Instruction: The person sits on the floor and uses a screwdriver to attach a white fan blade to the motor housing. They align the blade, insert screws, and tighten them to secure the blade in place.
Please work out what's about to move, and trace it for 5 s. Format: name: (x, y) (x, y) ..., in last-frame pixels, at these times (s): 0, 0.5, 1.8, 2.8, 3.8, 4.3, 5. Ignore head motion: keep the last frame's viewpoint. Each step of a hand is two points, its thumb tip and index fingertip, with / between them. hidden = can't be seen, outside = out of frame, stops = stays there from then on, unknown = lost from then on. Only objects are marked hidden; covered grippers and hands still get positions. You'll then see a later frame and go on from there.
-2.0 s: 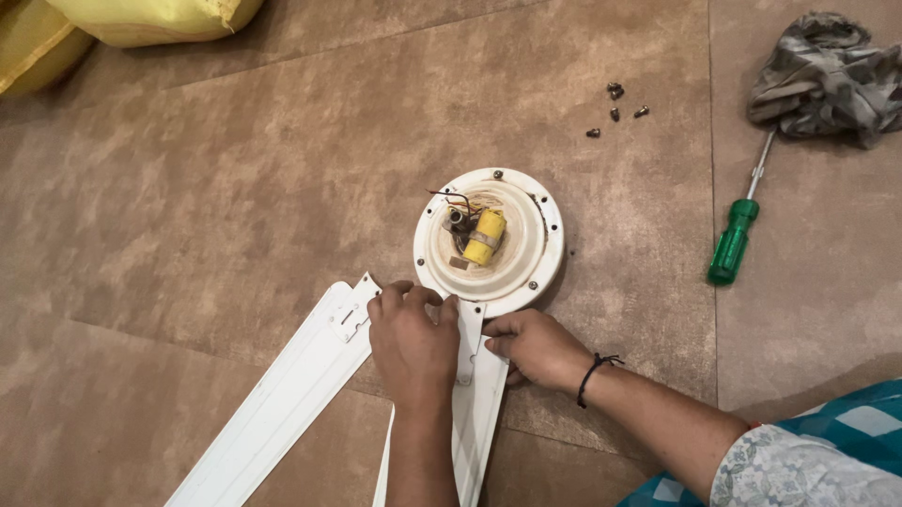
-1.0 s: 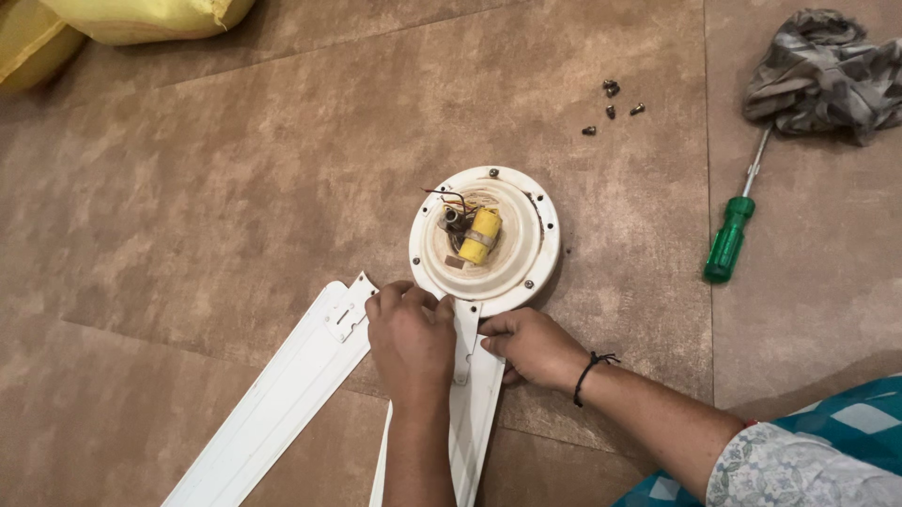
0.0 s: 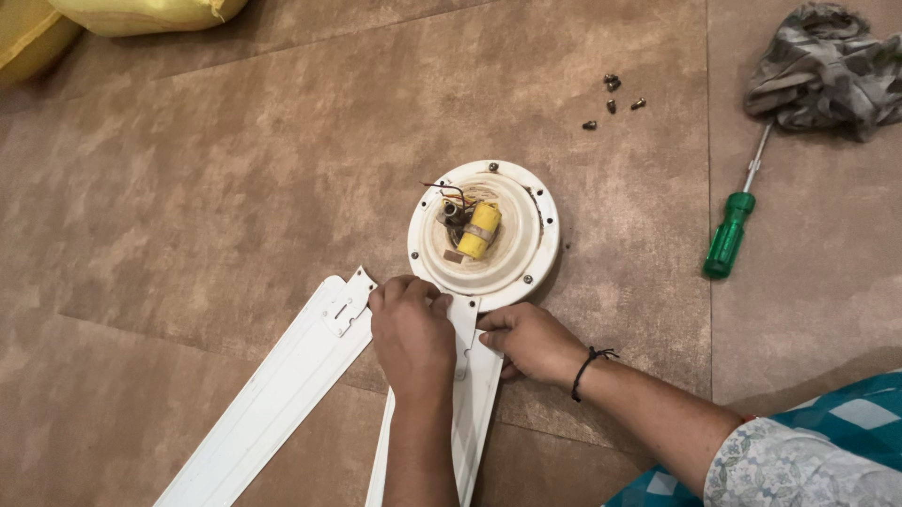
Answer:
white fan blade: (448, 410) (448, 410) (448, 411) (449, 411) (449, 412) (449, 414) (440, 384)
right hand: (482, 335)/(471, 336) (481, 335)/(470, 335) (481, 335)/(472, 333) (481, 335)/(473, 334) (483, 338)/(471, 332) (485, 337)/(474, 331) (511, 303)/(509, 290)

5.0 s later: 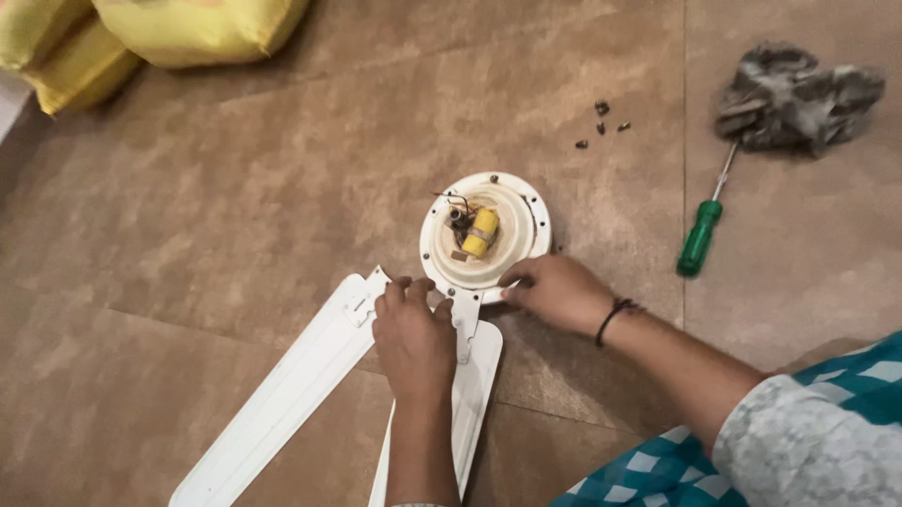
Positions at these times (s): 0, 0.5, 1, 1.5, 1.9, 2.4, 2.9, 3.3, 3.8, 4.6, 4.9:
white fan blade: (445, 406) (445, 406) (445, 406) (445, 406) (445, 406) (445, 406) (445, 406) (445, 406) (439, 379) stops
small dark metal screw: (582, 144) (582, 144) (582, 144) (581, 171) (579, 194) (578, 224) (459, 309) (476, 286) stops
left hand: (447, 305)/(429, 286) (551, 313)/(541, 288) (635, 209)/(628, 195) (595, 151)/(584, 140) (597, 166)/(601, 159) (568, 222)/(569, 212) (451, 308)/(452, 298) (474, 293)/(472, 279) stops
right hand: (509, 295)/(507, 285) (685, 180)/(673, 175) (677, 148)/(661, 146) (677, 134)/(660, 134) (677, 134)/(659, 138) (612, 235)/(598, 235) (541, 311)/(532, 305) (521, 307)/(509, 317) (508, 302)/(499, 316) (501, 321)/(496, 328) (502, 322)/(500, 331)

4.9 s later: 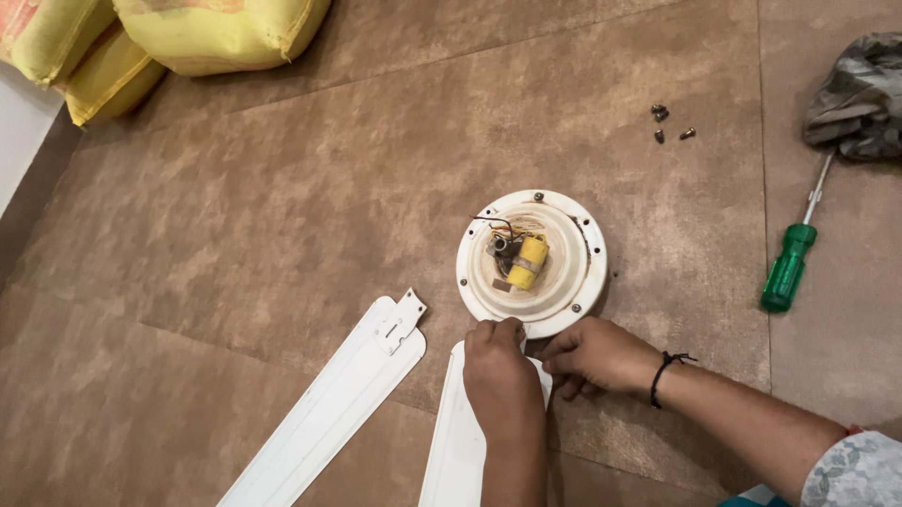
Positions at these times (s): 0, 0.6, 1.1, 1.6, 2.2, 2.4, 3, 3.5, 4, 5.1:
white fan blade: (476, 425) (477, 429) (466, 440) stops
right hand: (549, 362)/(547, 371) (545, 360)/(551, 375) (545, 343)/(535, 323) stops

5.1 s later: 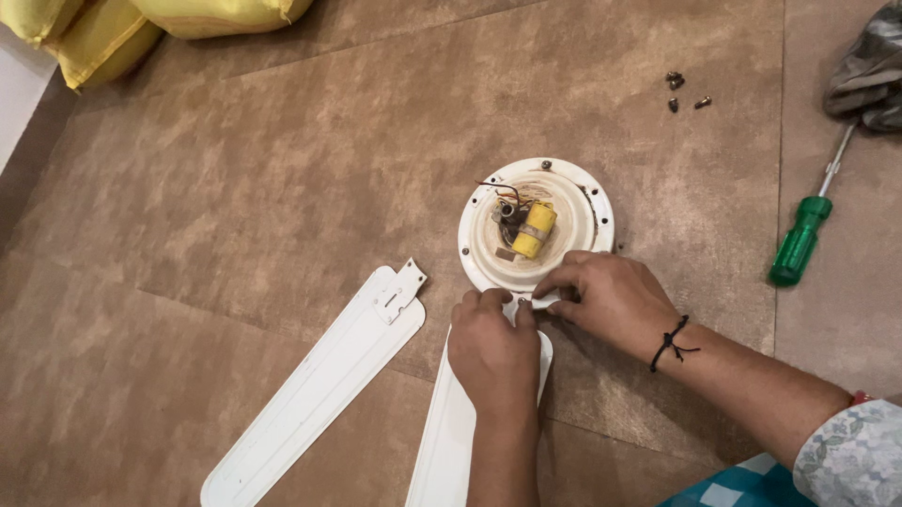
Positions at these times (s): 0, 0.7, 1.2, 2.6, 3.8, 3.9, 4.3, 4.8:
left hand: (523, 308)/(509, 305) (522, 303)/(509, 302) (517, 309)/(516, 287) (519, 305)/(518, 290) (521, 301)/(516, 299) (520, 303)/(521, 292) (523, 301)/(511, 308) (522, 301)/(515, 300)

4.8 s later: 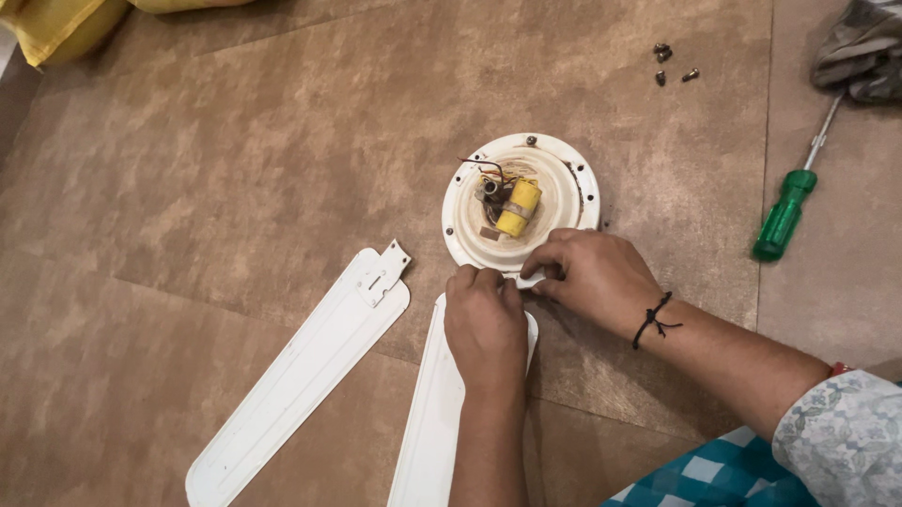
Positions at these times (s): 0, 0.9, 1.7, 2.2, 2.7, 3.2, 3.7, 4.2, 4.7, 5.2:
green-handled screwdriver: (798, 183) (798, 183) (798, 183) (798, 183) (798, 183) (820, 194) (777, 212) (560, 302) (433, 268) (460, 266)
small dark metal screw: hidden hidden (510, 285) (535, 271) stops
left hand: (510, 285)/(502, 284) (510, 292)/(511, 280) (508, 289)/(504, 288) (507, 301)/(496, 272) (543, 344)/(535, 319) (705, 358)/(707, 342) (699, 349)/(696, 324) (566, 300)/(544, 283) (400, 278)/(389, 259) (420, 281)/(416, 263)
right hand: (535, 287)/(531, 272) (536, 288)/(532, 274) (536, 291)/(532, 275) (545, 294)/(540, 274) (660, 293)/(632, 252) (840, 244)/(801, 219) (785, 254)/(771, 227) (587, 334)/(549, 303) (601, 297)/(579, 255) (583, 323)/(565, 298)

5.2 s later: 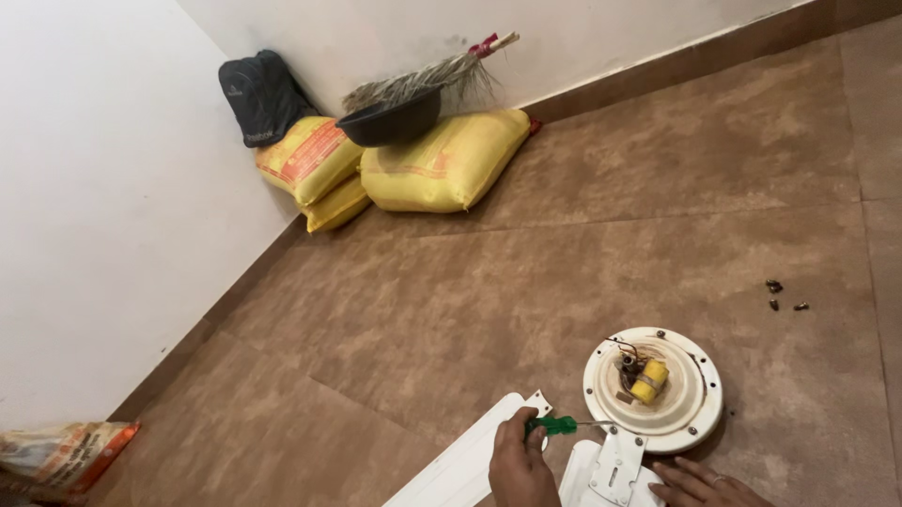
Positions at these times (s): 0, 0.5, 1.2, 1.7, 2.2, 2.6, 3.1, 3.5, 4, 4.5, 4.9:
left hand: (535, 431)/(533, 415) (546, 430)/(533, 413) (556, 427)/(536, 413) (555, 427)/(538, 414) (586, 426)/(555, 415) (592, 401)/(576, 408) (567, 406)/(569, 404) (570, 417)/(564, 414) (569, 403)/(566, 397) (564, 406)/(565, 406) (575, 416)/(570, 415)
right hand: outside/(661, 486) outside/(664, 477) outside/(662, 463) outside/(660, 464) outside/(661, 465) outside/(656, 462) outside/(660, 467) outside/(664, 455) outside/(653, 455) stops

